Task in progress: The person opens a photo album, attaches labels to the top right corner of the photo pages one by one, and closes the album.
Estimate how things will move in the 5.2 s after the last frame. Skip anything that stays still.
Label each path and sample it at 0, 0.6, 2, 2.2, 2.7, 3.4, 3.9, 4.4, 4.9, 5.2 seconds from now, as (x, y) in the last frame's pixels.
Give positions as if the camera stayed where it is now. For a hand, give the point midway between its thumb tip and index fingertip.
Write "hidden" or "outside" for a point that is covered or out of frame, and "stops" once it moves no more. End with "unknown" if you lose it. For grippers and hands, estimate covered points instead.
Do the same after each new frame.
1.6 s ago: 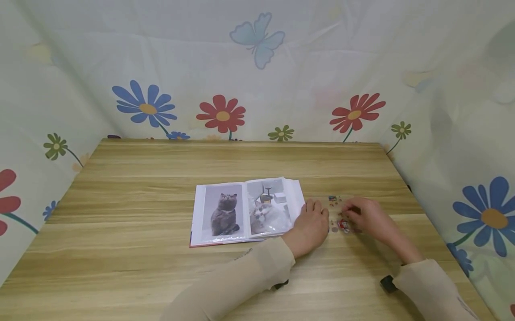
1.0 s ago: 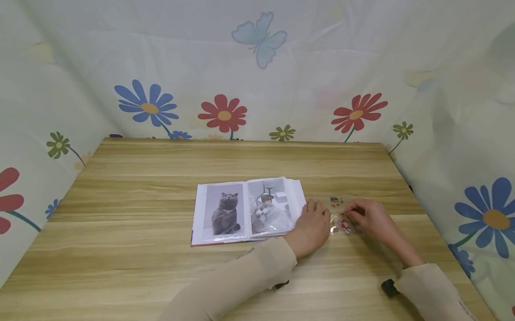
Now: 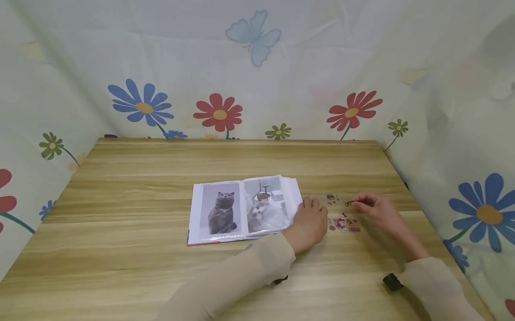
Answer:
small brown and yellow cartoon sticker: (348, 204) (342, 207) (336, 199) (330, 196) (312, 188) (291, 185) (270, 183) (250, 181) (239, 182) (235, 183)
left hand: (315, 213) (317, 213) (293, 208) (285, 206) (256, 203) (227, 204) (214, 204) (207, 207) stops
right hand: (345, 202) (339, 205) (332, 197) (326, 194) (307, 186) (286, 182) (266, 180) (246, 178) (235, 177) (231, 178)

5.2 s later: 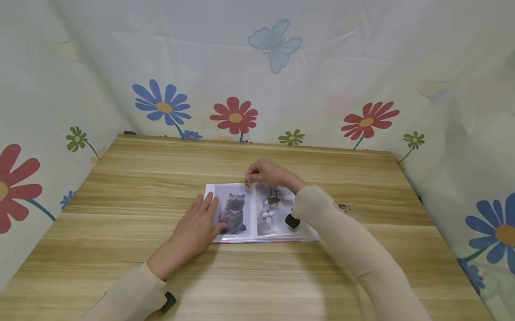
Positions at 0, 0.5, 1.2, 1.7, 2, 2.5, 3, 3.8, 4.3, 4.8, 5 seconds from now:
right hand: (244, 180) (240, 183) (239, 187) (239, 185) (239, 181) (241, 193) (240, 189) (239, 192) (244, 189) stops

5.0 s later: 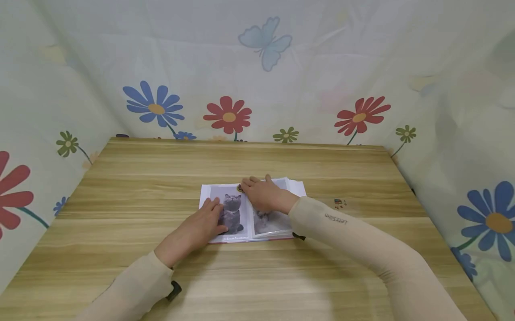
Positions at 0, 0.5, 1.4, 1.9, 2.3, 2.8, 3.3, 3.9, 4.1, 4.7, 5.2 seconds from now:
right hand: (241, 188) (236, 199) (235, 195) (239, 188) (238, 200) (237, 198) unknown

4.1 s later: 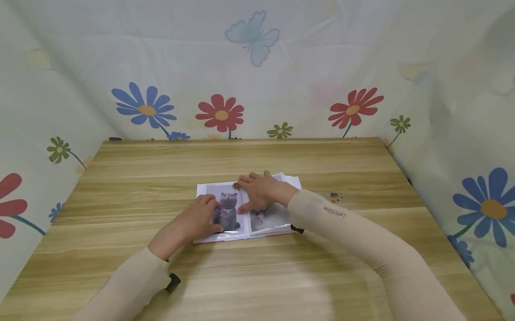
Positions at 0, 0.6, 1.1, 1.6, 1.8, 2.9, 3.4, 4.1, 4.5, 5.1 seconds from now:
left hand: (217, 215) (224, 200) (244, 195) (262, 198) (270, 201) (309, 211) (318, 217) (317, 221) stops
right hand: (234, 193) (276, 167) (301, 176) (316, 188) (321, 190) (334, 213) (332, 218) stops

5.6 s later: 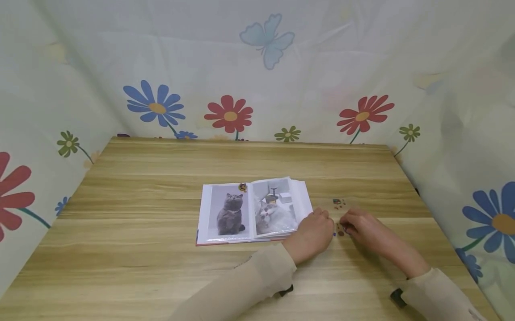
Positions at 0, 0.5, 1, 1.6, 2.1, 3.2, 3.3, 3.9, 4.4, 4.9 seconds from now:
small red and white cartoon sticker: (344, 227) (345, 227) (346, 228) (352, 233) (359, 236) (365, 240) (363, 239) (354, 223) (336, 206) (317, 193)
left hand: (320, 227) (320, 227) (320, 228) (320, 227) (320, 225) (326, 227) (328, 229) (328, 224) (299, 212) (274, 205)
right hand: (336, 225) (337, 227) (340, 226) (345, 229) (353, 237) (358, 233) (356, 232) (346, 217) (328, 201) (308, 187)

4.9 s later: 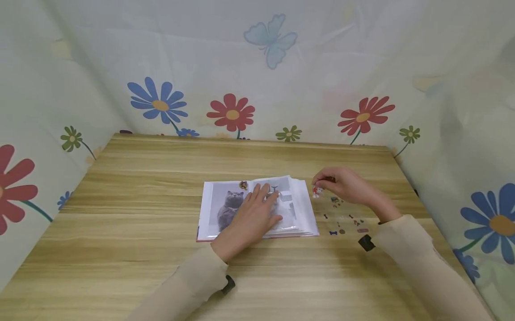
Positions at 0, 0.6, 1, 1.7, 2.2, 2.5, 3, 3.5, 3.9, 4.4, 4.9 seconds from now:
small red and white cartoon sticker: (317, 192) (301, 183) (290, 180) (285, 182) (283, 182) (283, 183) (283, 183) (283, 183) (284, 182) hidden hidden
right hand: (309, 185) (293, 178) (282, 175) (276, 177) (274, 179) (273, 180) (273, 180) (272, 177) (278, 176) (275, 192) (275, 188)

